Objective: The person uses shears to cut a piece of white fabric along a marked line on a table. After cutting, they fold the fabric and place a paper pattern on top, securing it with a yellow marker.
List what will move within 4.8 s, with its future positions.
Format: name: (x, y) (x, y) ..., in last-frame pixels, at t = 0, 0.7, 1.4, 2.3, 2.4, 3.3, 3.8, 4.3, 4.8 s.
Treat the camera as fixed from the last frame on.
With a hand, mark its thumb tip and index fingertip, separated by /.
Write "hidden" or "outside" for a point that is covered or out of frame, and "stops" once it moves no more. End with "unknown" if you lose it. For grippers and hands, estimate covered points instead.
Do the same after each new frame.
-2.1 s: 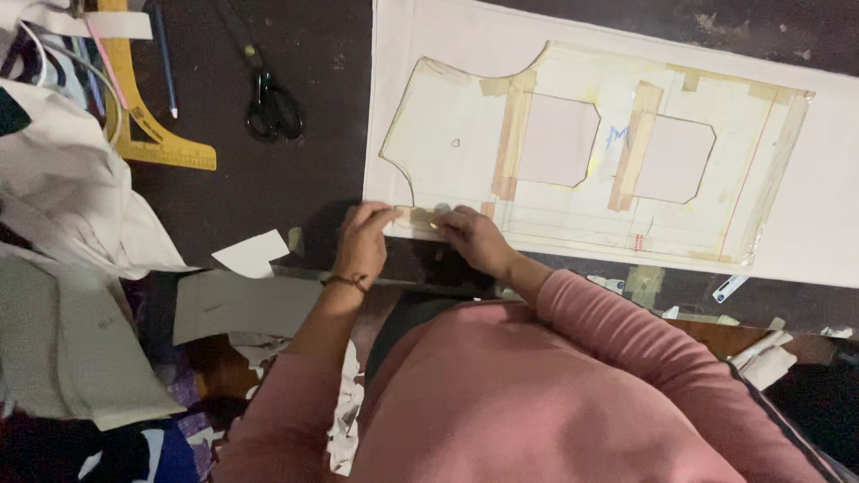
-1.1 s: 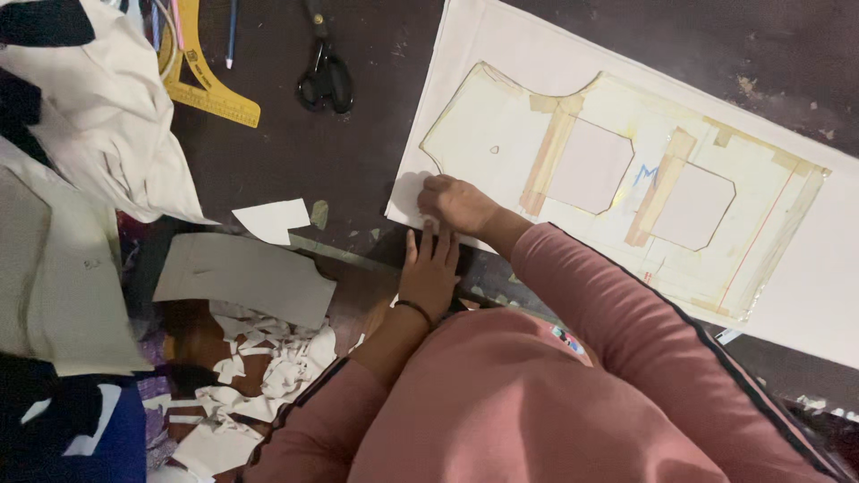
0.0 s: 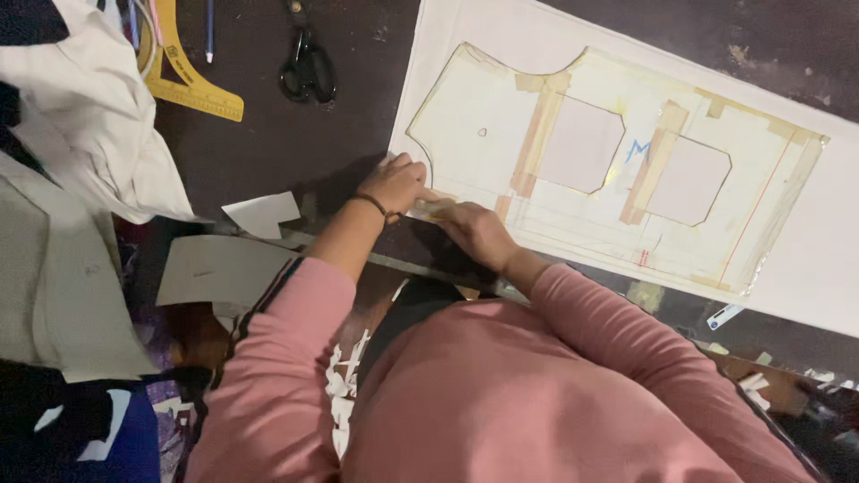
yellow marking pencil: (436, 220) hidden hidden hidden hidden (806, 249) (822, 150) (815, 146) (765, 237)
left hand: (450, 207)/(426, 196) (425, 207)/(422, 205) (448, 242)/(470, 227) (436, 249)/(465, 224) (430, 255)/(464, 223) (640, 192)/(639, 192) (766, 192)/(794, 156) (767, 199)/(789, 157) (771, 217)/(798, 157)
right hand: (443, 229)/(436, 221) (477, 235)/(472, 230) (574, 263)/(568, 257) (727, 304)/(716, 298) (736, 310)/(725, 301) (802, 266)/(804, 255) (817, 168)/(817, 158) (807, 163)/(806, 155) (761, 259)/(761, 253)

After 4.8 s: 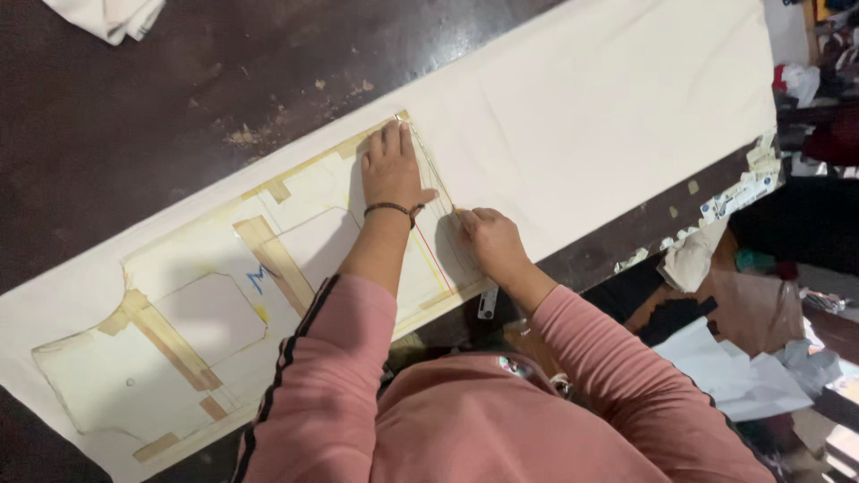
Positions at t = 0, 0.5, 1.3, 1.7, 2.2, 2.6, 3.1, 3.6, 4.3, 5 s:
yellow marking pencil: (455, 209) (491, 275) (214, 394) (101, 475) outside outside outside outside outside outside
left hand: (433, 199)/(403, 132) (434, 192)/(401, 123) (226, 406)/(221, 391) (129, 475)/(134, 459) outside outside outside outside outside outside
right hand: (465, 233)/(464, 225) (497, 306)/(497, 297) (225, 403)/(225, 391) outside outside outside outside outside (393, 450)/(386, 446) outside/(393, 482)

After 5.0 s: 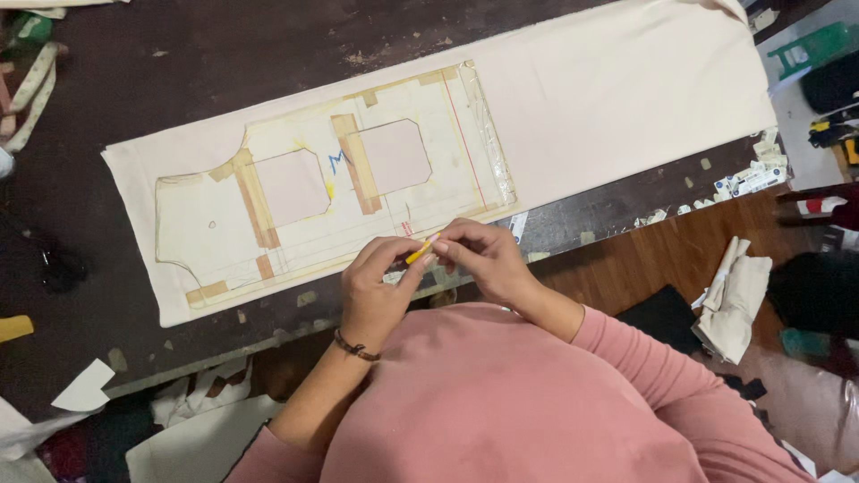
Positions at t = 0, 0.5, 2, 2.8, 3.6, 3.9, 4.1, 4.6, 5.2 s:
yellow marking pencil: (420, 251) (431, 238) (433, 231) (412, 231) (361, 215) (319, 236) (224, 272) (36, 385) outside
black tailor's shears: (54, 258) (54, 258) (54, 258) (54, 258) (54, 258) (54, 258) (54, 258) (49, 248) (123, 293)
left hand: (425, 262)/(422, 253) (426, 260)/(431, 257) (431, 246)/(437, 243) (411, 238)/(411, 233) (354, 232)/(368, 222) (314, 249)/(327, 241) (222, 286)/(234, 278) (34, 394)/(50, 380) outside
right hand: (438, 254)/(434, 253) (437, 247)/(435, 250) (438, 228)/(435, 234) (456, 232)/(452, 240) (646, 274)/(657, 268) (357, 250)/(361, 234) (217, 264)/(226, 269) (44, 297)/(49, 272) (110, 343)/(145, 314)

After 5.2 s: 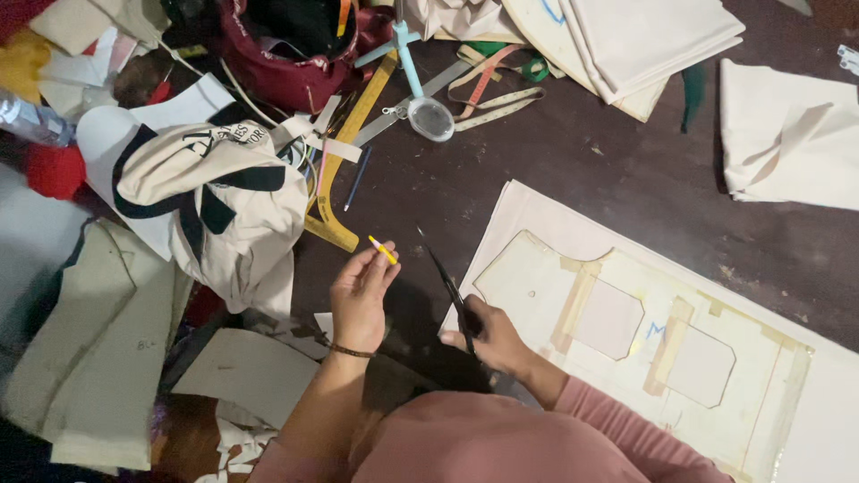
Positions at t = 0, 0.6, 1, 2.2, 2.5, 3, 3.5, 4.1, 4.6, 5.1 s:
yellow marking pencil: (383, 250) (402, 252) (368, 294) (489, 307) hidden hidden hidden hidden hidden (519, 231)
black tailor's shears: (454, 293) (458, 292) (412, 262) (408, 274) stops
left hand: (383, 265)/(387, 255) (403, 269)/(402, 258) (371, 310)/(367, 302) (503, 393)/(504, 364) (503, 390)/(505, 360) (502, 377)/(502, 355) (502, 363)/(502, 343) (508, 351)/(504, 336) (503, 326)/(502, 308) (504, 321)/(501, 309)
right hand: (443, 339)/(463, 328) (454, 346)/(483, 333) (415, 304)/(428, 294) (487, 340)/(484, 334) (493, 341)/(495, 340) (494, 322)/(496, 325) (488, 297)/(489, 299) (482, 279)/(478, 281) (484, 278)/(483, 280) (527, 237)/(527, 237)

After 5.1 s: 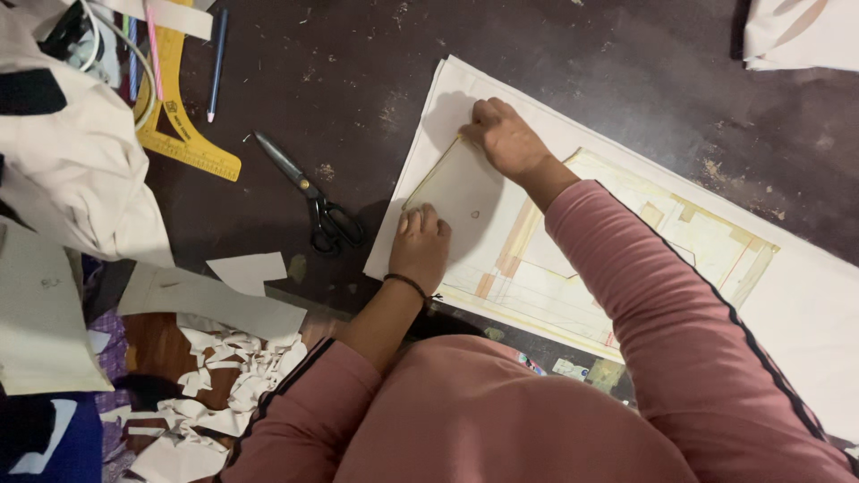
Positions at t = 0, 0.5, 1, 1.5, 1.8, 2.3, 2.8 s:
left hand: (443, 249)/(441, 234) (463, 206)/(467, 190) (472, 201)/(483, 186) (471, 201)/(487, 174) (472, 203)/(485, 174) (473, 203)/(483, 174) (482, 223)/(487, 170)
right hand: (472, 140)/(473, 139) (485, 138)/(479, 130) (496, 170)/(491, 160) (571, 174)/(560, 174) (564, 170)/(555, 171) (592, 147)/(584, 149) (594, 153)/(585, 154)

